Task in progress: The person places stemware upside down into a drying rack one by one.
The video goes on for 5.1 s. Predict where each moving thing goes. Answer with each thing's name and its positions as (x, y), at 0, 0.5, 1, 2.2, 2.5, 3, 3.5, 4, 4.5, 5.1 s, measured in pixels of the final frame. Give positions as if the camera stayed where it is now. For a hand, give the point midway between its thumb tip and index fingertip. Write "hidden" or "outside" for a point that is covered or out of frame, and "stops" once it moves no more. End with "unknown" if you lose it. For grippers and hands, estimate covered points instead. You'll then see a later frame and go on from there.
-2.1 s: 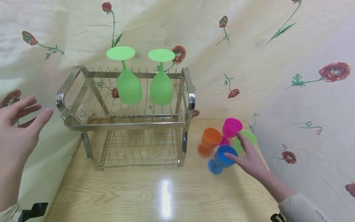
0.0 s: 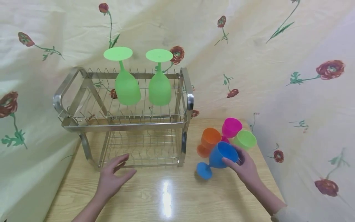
blue plastic goblet: (219, 158) (201, 160) (184, 156) (171, 159) (167, 163) (162, 164) (163, 164) (163, 163) (162, 163) (157, 162)
left hand: (138, 163) (166, 165) (177, 164) (164, 168) (159, 169) (154, 167) (155, 165) (146, 154) (134, 165) (155, 169)
right hand: (234, 151) (219, 151) (200, 148) (193, 151) (191, 155) (183, 160) (181, 162) (183, 164) (181, 166) (177, 167)

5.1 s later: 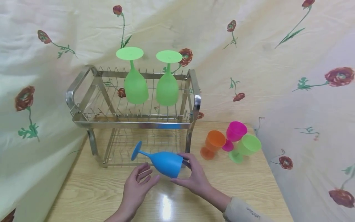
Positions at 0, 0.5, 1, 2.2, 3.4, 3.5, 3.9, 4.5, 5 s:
blue plastic goblet: (161, 162) (160, 161) (158, 161) (139, 162) (81, 69) (85, 67) (96, 72) (106, 76) (103, 77)
left hand: (159, 169) (162, 162) (163, 160) (144, 161) (89, 71) (91, 67) (103, 72) (110, 75) (109, 76)
right hand: (181, 167) (178, 167) (175, 168) (168, 170) (202, 96) (202, 95) stops

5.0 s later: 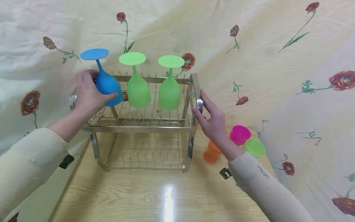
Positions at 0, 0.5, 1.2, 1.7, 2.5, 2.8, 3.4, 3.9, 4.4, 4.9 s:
left hand: (112, 82) (111, 83) (99, 100) (94, 137) (124, 157) (129, 157) (131, 158) (134, 158) (134, 158) (141, 159)
right hand: (203, 100) (204, 100) (204, 100) (205, 102) (228, 135) (228, 142) (226, 143) (225, 143) (228, 143) (232, 142)

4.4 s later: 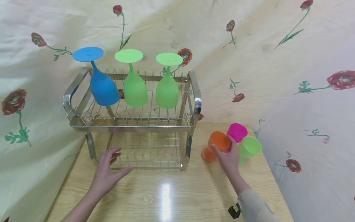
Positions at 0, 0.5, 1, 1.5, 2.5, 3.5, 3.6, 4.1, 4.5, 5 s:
orange plastic goblet: (217, 144) (219, 144) (224, 150) (207, 163) (179, 162) (161, 169) (160, 170) (159, 168) (159, 166) (164, 164)
left hand: (132, 158) (139, 159) (153, 160) (172, 163) (178, 166) (155, 170) (154, 170) (155, 167) (156, 162) (157, 168)
right hand: (226, 140) (230, 140) (240, 143) (226, 151) (198, 152) (188, 162) (186, 164) (182, 165) (182, 164) (185, 168)

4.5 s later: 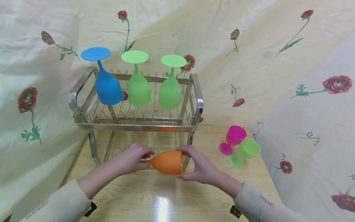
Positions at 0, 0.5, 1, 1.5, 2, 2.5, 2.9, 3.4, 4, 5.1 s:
orange plastic goblet: (163, 162) (167, 161) (163, 161) (161, 161) (159, 163) (156, 161) (152, 165) (131, 168) (120, 162) (121, 146)
left hand: (158, 161) (159, 166) (158, 164) (162, 159) (162, 160) (161, 159) (157, 162) (136, 166) (127, 164) (127, 145)
right hand: (183, 164) (185, 167) (181, 169) (179, 168) (175, 170) (173, 170) (175, 172) (207, 137) (206, 101) (205, 100)

